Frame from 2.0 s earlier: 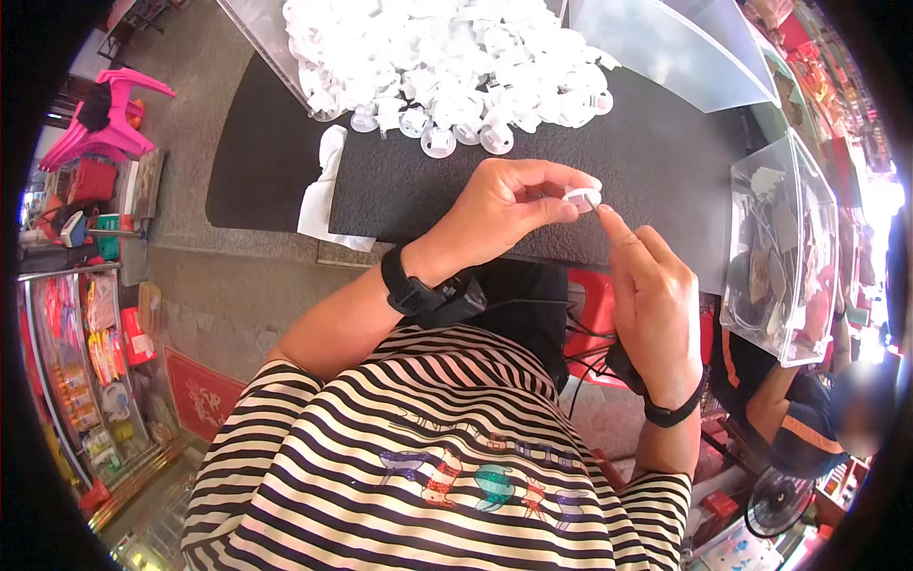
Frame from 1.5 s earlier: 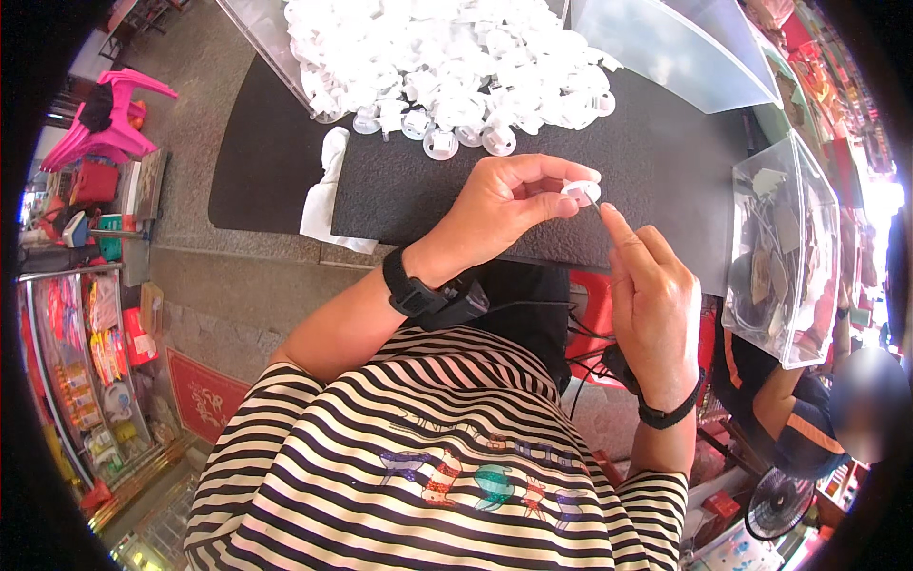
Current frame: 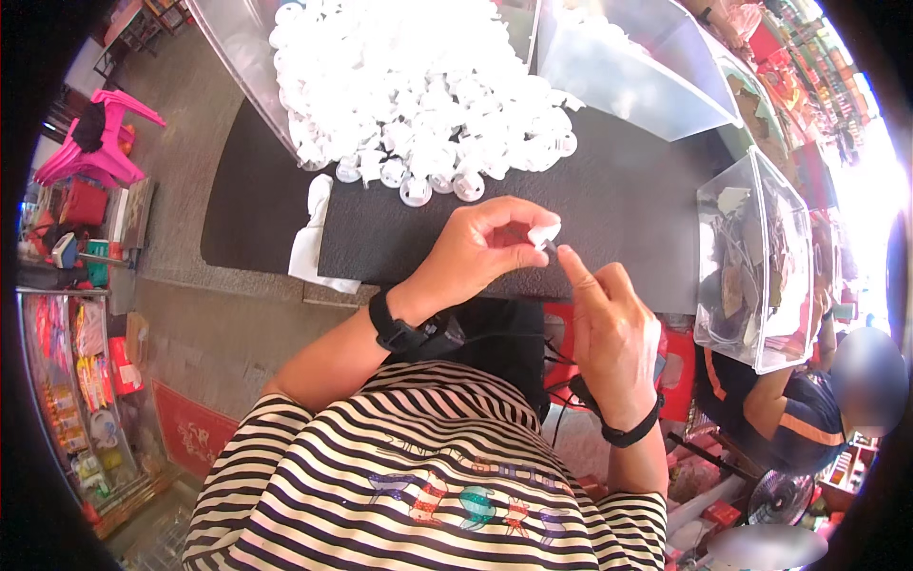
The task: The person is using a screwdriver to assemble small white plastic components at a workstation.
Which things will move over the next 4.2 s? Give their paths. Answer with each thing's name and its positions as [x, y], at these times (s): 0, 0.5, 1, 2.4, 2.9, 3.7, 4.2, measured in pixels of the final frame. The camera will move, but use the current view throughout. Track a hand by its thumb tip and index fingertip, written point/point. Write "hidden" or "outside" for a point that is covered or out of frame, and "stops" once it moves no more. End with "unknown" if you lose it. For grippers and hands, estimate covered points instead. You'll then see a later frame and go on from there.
yellow-handled screwdriver: [553, 250] [557, 246] [560, 242] [554, 253] [618, 276] [602, 94] [561, 102]
left hand: [541, 260]/[550, 225] [539, 257]/[551, 229] [534, 240]/[546, 211] [542, 254]/[550, 221] [544, 255]/[554, 225] [541, 253]/[556, 211] [545, 265]/[566, 239]
right hand: [584, 298]/[568, 253] [574, 295]/[554, 251] [582, 299]/[573, 248] [579, 299]/[568, 257] [583, 280]/[595, 237] [604, 93]/[601, 80] [564, 113]/[558, 91]

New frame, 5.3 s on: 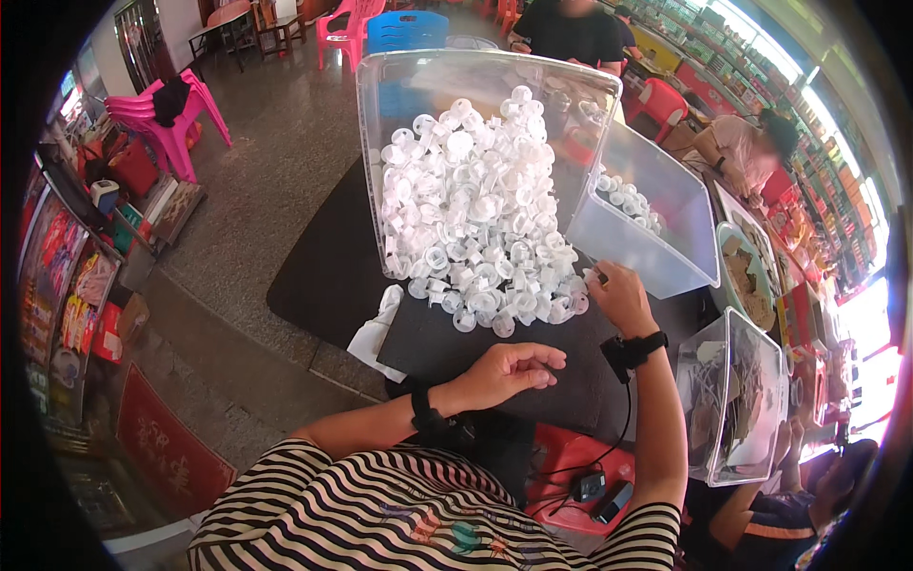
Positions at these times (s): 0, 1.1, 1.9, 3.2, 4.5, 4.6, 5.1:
yellow-handled screwdriver: [599, 274] [566, 377] [589, 361] [576, 370] [559, 365] stops
small white plastic component: [589, 276] [554, 374] [551, 362] [546, 355] stops
left hand: [544, 375]/[561, 357] [544, 377]/[557, 359] [541, 364]/[553, 349] stops
right hand: [593, 278]/[596, 274] [543, 383]/[553, 339] [565, 358]/[568, 354] [551, 360]/[557, 361] [564, 392]/[564, 362] stops

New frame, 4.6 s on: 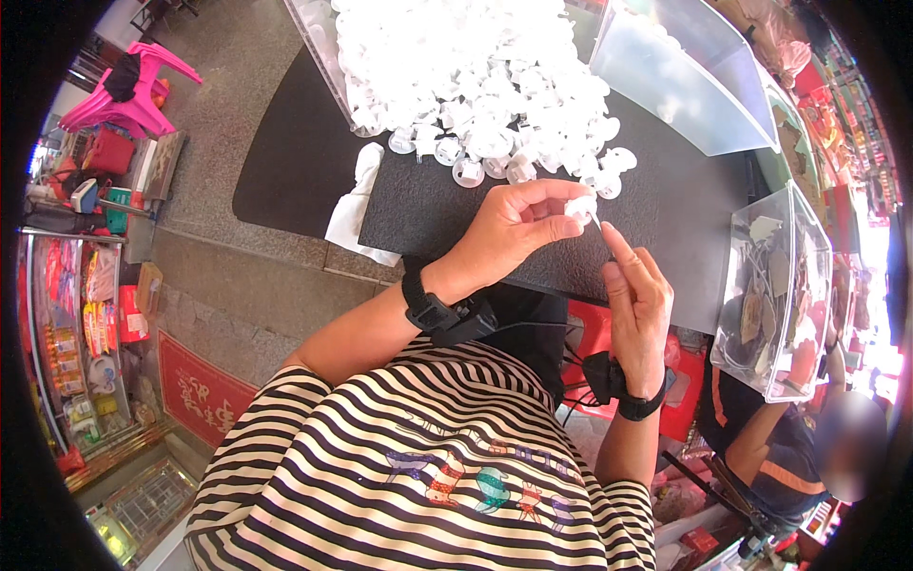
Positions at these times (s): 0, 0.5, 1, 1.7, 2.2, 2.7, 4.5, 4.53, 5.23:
yellow-handled screwdriver: [602, 230] [597, 227] [598, 231] [603, 230] [612, 236] [620, 241] [590, 244] [589, 243] hidden
small white plastic component: [581, 210] [581, 210] [582, 215] [585, 221] [587, 238] [594, 233] [586, 223] stops
left hand: [578, 226]/[586, 195] [578, 229]/[588, 197] [579, 235]/[589, 204] [579, 240]/[592, 208] [587, 256]/[600, 229] [586, 247]/[598, 226] [579, 249]/[591, 215] stops
right hand: [609, 266]/[608, 227] [610, 265]/[606, 226] [610, 268]/[605, 231] [623, 270]/[614, 231] [629, 282]/[609, 246] [588, 249]/[603, 201] [618, 291]/[607, 249] [616, 290]/[605, 248] [610, 290]/[597, 243]

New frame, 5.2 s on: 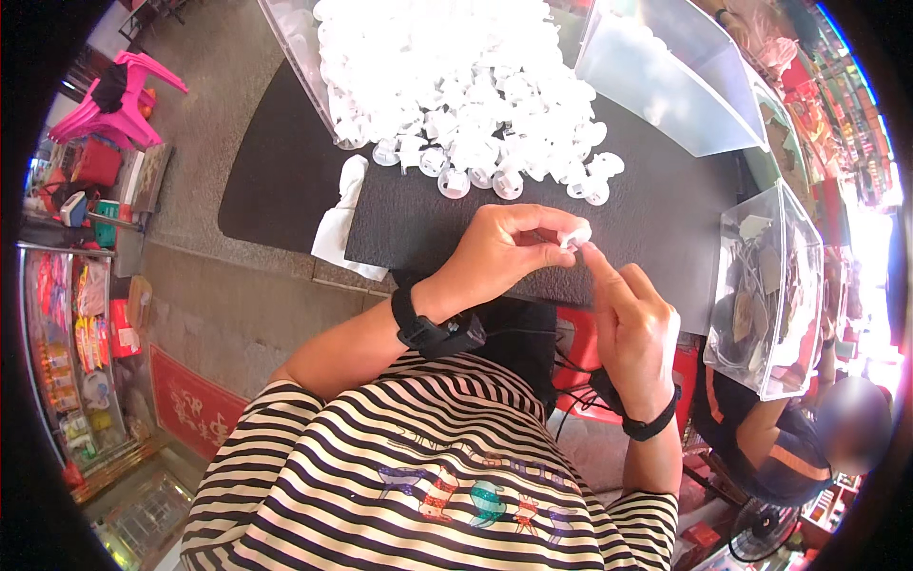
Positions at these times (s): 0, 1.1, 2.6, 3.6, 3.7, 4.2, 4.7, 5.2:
left hand: [566, 258]/[577, 228] [569, 258]/[582, 223] [562, 257]/[575, 228] [561, 241]/[573, 217] stops

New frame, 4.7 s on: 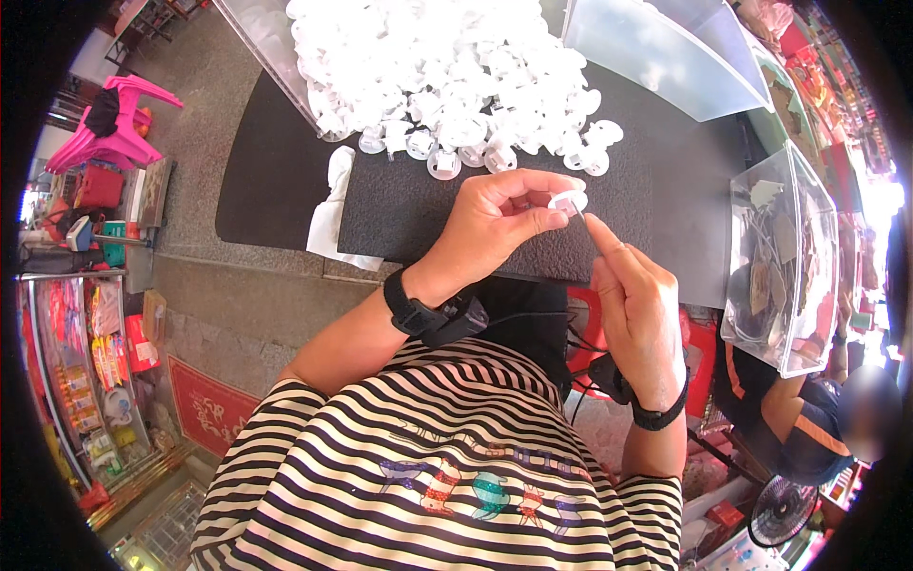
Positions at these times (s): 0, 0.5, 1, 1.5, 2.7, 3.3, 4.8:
yellow-handled screwdriver: [586, 226] [581, 217] [633, 194] [640, 123] [643, 200] [624, 221] [587, 211]
small white plastic component: [568, 203] [569, 209] [593, 194] hidden hidden hidden hidden
small white plastic component: [605, 133] [605, 133] [605, 133] [605, 133] [614, 204] [579, 219] [560, 192]
left hand: [560, 217]/[570, 191] [564, 224]/[573, 194] [565, 231]/[575, 179] [558, 211]/[572, 172] [564, 213]/[577, 176] [569, 225]/[579, 196] [559, 214]/[566, 177]
right hand: [603, 265]/[592, 222] [602, 268]/[592, 223] [610, 192]/[617, 157] [619, 121]/[624, 107] [607, 207]/[620, 189] [585, 229]/[591, 212] [598, 248]/[593, 203]

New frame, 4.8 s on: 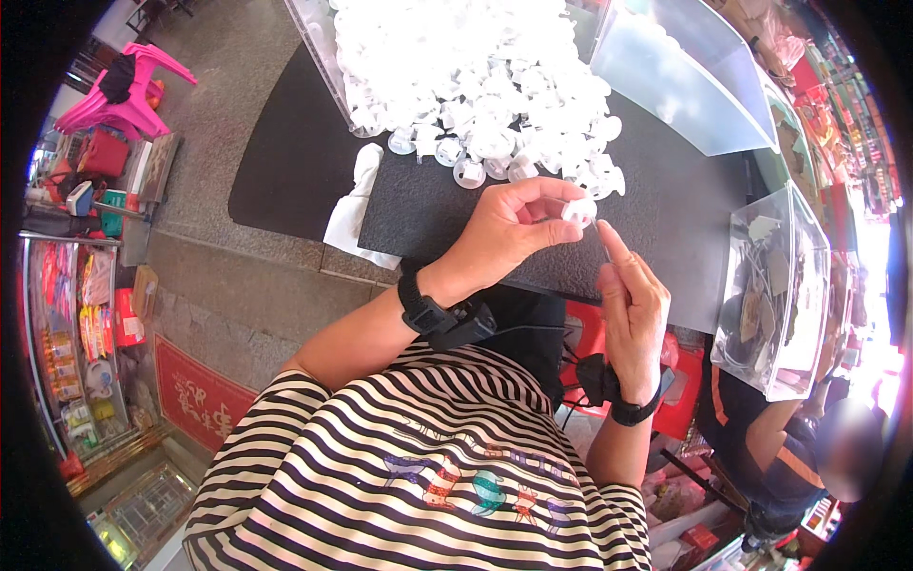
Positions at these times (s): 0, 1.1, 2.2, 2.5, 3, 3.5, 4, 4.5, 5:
yellow-handled screwdriver: [599, 231] [595, 232] [618, 239] [624, 240] [596, 248] [600, 246] [605, 244] [603, 248] [602, 252]
small white plastic component: [579, 211] [581, 215] [586, 236] [586, 232] [586, 233] [586, 237] [587, 231] [585, 240] [583, 232]
left hand: [573, 232]/[583, 198] [578, 237]/[585, 205] [580, 258]/[593, 229] [583, 236]/[595, 216] [580, 247]/[597, 215] [581, 251]/[598, 222] [582, 249]/[594, 218] [574, 255]/[589, 232] [580, 244]/[592, 218]
right hand: [606, 268]/[606, 225] [605, 267]/[601, 227] [620, 285]/[600, 242] [631, 283]/[623, 241] [619, 290]/[607, 251] [614, 299]/[596, 248] [618, 298]/[610, 249] [605, 296]/[591, 250] [616, 292]/[609, 253]

